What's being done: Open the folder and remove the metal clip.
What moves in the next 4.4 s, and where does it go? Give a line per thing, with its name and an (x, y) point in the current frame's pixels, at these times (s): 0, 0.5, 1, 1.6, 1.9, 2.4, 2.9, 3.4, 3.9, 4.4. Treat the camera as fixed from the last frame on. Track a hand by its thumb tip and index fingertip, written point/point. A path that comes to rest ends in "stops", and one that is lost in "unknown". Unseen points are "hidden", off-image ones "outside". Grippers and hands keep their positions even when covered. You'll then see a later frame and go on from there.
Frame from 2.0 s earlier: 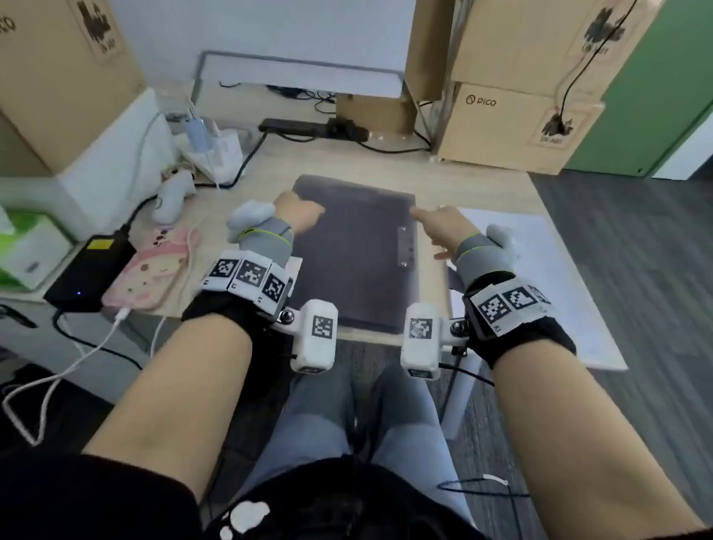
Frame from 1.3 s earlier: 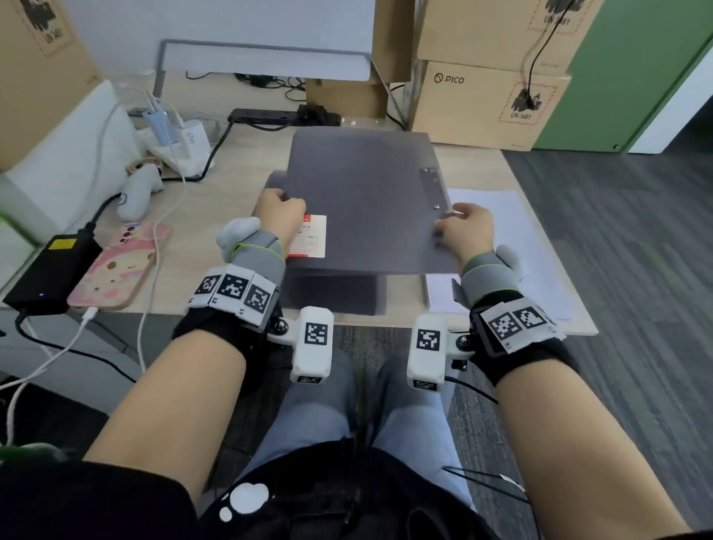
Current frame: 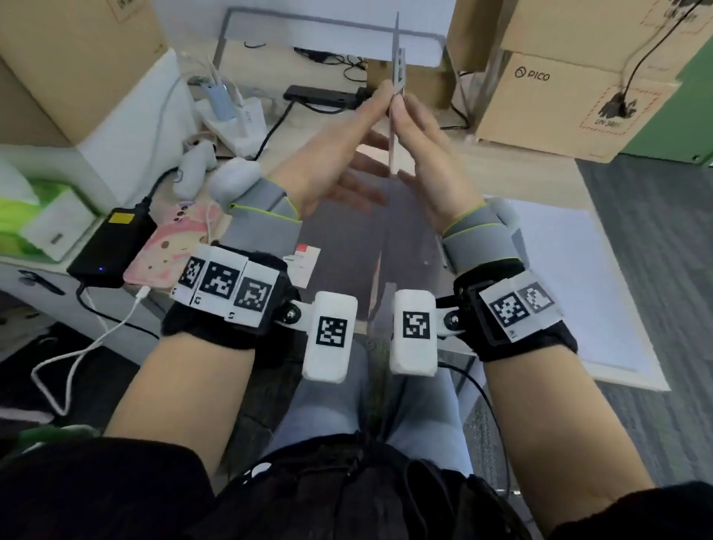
gray translucent folder with metal clips: (396, 217) (357, 221) (369, 236) (375, 233) (384, 231) (391, 253) (387, 263) (387, 261) (399, 254) (384, 256)
left hand: (383, 91)/(405, 141) (221, 179)/(230, 178) (222, 239)/(222, 236) (226, 187)/(239, 200) (245, 198)/(260, 188) (384, 198)/(389, 197) (441, 185)/(438, 185) (435, 191)/(434, 195) (496, 181)/(496, 191) (445, 203)/(452, 204)
right hand: (391, 107)/(391, 99) (248, 182)/(276, 162) (270, 225)/(283, 208) (276, 223)/(283, 209) (288, 214)/(293, 204) (417, 209)/(415, 204) (439, 220)/(459, 224) (437, 219)/(458, 223) (437, 218)/(459, 223) (457, 231)/(461, 233)

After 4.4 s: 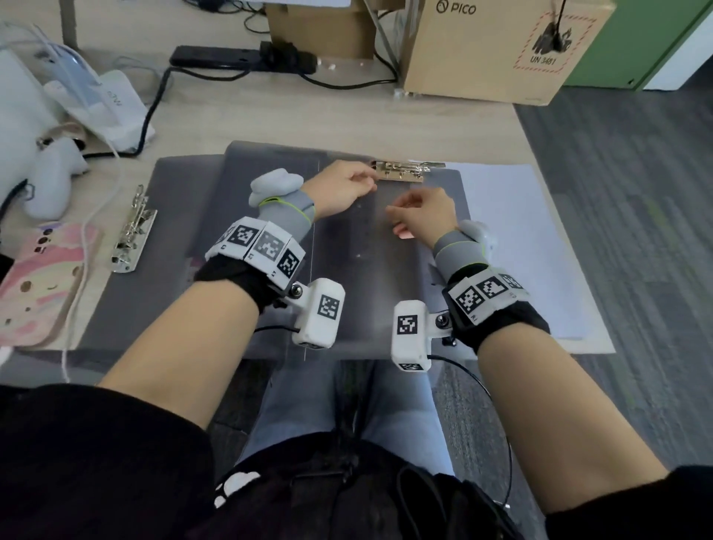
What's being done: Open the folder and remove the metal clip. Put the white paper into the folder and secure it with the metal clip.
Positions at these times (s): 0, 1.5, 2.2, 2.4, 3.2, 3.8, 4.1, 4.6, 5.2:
white paper sheet: (513, 239) (489, 244) (543, 106) (528, 97) (417, 227) (399, 255) (394, 253) stops
left hand: (370, 181)/(380, 180) (445, 258)/(452, 249) (473, 174)/(468, 189) (423, 167)/(426, 162) (349, 202)/(342, 215) (328, 236)/(336, 235) (327, 229)/(325, 227) (320, 226)/(319, 230) (371, 199)/(367, 188)
right hand: (389, 211)/(393, 214) (552, 280)/(555, 267) (671, 202)/(674, 205) (551, 254)/(543, 234) (497, 219)/(486, 210) (470, 239)/(475, 229) (465, 230)/(469, 214) (464, 219)/(451, 207) (442, 196)/(433, 184)

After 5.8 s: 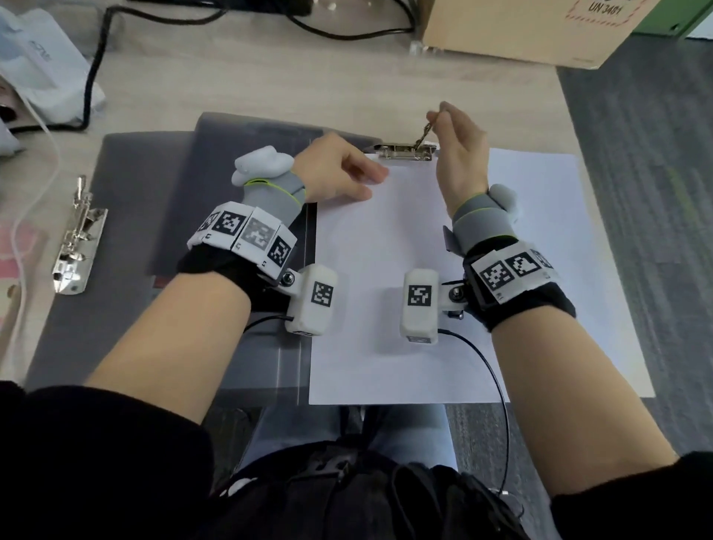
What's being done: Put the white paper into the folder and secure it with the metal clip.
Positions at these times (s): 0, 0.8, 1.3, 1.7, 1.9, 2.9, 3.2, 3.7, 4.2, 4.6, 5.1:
gray translucent folder with metal clips: (295, 262) (296, 257) (297, 280) stops
white paper sheet: (396, 273) (400, 273) (394, 274) (412, 278) stops
white paper sheet: (551, 251) (551, 251) (551, 251) (551, 251) (551, 251) (523, 253) (528, 250) (557, 228) (670, 85) (645, 151) (435, 162)
left hand: (365, 196)/(379, 176) (359, 196)/(382, 175) (361, 197)/(381, 181) (399, 244)/(410, 211) (442, 283)/(452, 252) (491, 305)/(503, 282) (489, 303)/(502, 281) (490, 288)/(503, 269) (561, 195)/(538, 198) (494, 175)/(512, 192) (315, 215)/(335, 188)
right hand: (436, 118)/(428, 126) (362, 143)/(377, 102) (380, 137)/(383, 122) (450, 204)/(446, 188) (508, 245)/(511, 221) (579, 310)/(589, 288) (598, 299)/(611, 267) (632, 288)/(645, 298) outside (630, 308)/(645, 292) (489, 244)/(494, 222)

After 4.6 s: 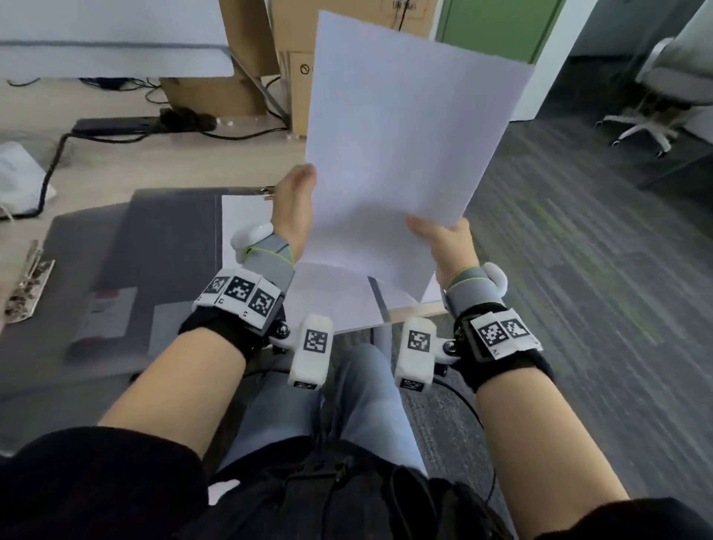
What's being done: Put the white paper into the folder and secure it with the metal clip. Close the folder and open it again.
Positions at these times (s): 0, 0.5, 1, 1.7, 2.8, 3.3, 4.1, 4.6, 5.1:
gray translucent folder with metal clips: (206, 278) (206, 278) (206, 278) (198, 270) (200, 269) (198, 271) (209, 271) (206, 268) (169, 268)
white paper sheet: (396, 150) (294, 181) (177, 259) (140, 276) (143, 277) (142, 277) (148, 279) (147, 277) (117, 226)
left hand: (314, 172)/(320, 175) (212, 213)/(224, 197) (58, 292)/(72, 270) outside/(26, 286) outside outside (12, 311)/(8, 309) (4, 304)/outside outside
right hand: (403, 222)/(407, 212) (324, 210)/(327, 201) (208, 257)/(200, 248) (168, 266)/(160, 261) (165, 271)/(164, 260) (165, 273)/(167, 263) (168, 272)/(182, 262) (185, 263)/(196, 253) (100, 235)/(135, 254)

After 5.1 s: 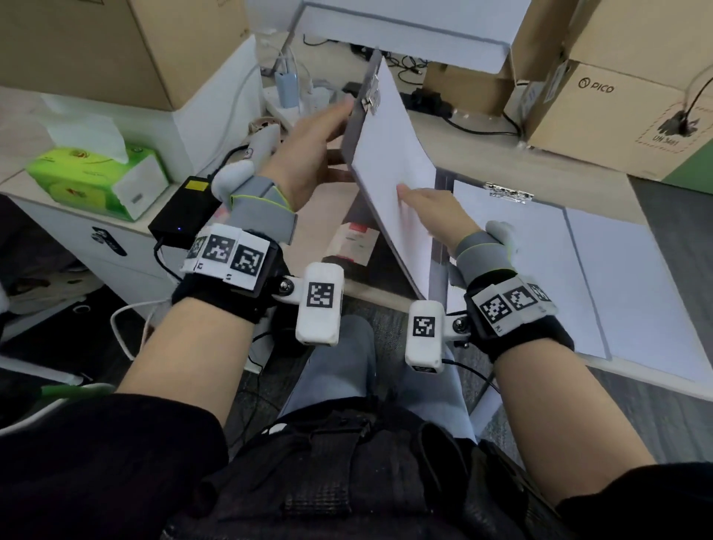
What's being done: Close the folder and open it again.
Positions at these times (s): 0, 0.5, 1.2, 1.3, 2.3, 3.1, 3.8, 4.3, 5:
gray translucent folder with metal clips: (440, 228) (517, 204) (526, 263) (521, 270) stops
gray translucent folder with metal clips: (368, 239) (368, 239) (368, 239) (368, 239) (404, 185) (485, 121) (534, 266) (549, 262) (574, 254)
left hand: (358, 103)/(374, 121) (535, 178)/(538, 145) (501, 238)/(510, 222) (482, 230)/(493, 213) (371, 187)/(362, 176) (414, 130)/(423, 108) (491, 248)/(465, 244) (497, 244)/(466, 246) (518, 240)/(473, 244)
right hand: (400, 181)/(401, 206) (652, 135)/(617, 111) (598, 302)/(600, 288) (595, 290)/(597, 274) (451, 241)/(467, 222) (534, 181)/(551, 187) (596, 297)/(603, 297) (633, 282)/(633, 277) (692, 243)/(649, 236)

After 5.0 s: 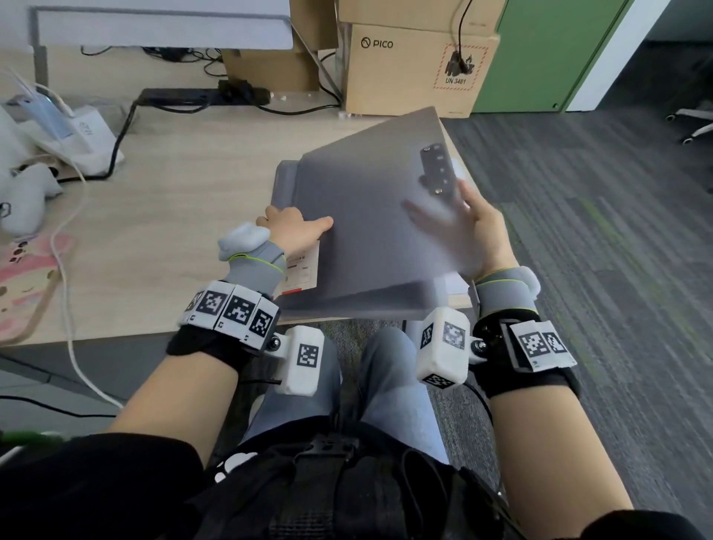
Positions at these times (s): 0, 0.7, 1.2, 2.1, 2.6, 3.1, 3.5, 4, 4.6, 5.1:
gray translucent folder with metal clips: (377, 217) (271, 206) (276, 238) (298, 234) (304, 235) (310, 246) (310, 246) (310, 253) (316, 250) (310, 251)
left hand: (331, 218)/(301, 232) (181, 121)/(261, 151) (109, 242)/(126, 234) (134, 219)/(141, 245) (142, 215)/(162, 204) (263, 204)/(275, 197) (340, 180)/(343, 176) (351, 167)/(350, 165) (368, 149)/(367, 144) (366, 163)/(388, 161)
right hand: (447, 180)/(426, 181) (213, 129)/(231, 119) (144, 226)/(166, 216) (188, 241)/(190, 234) (185, 238)/(184, 235) (287, 204)/(283, 199) (373, 195)/(370, 189) (369, 200)/(381, 190) stops

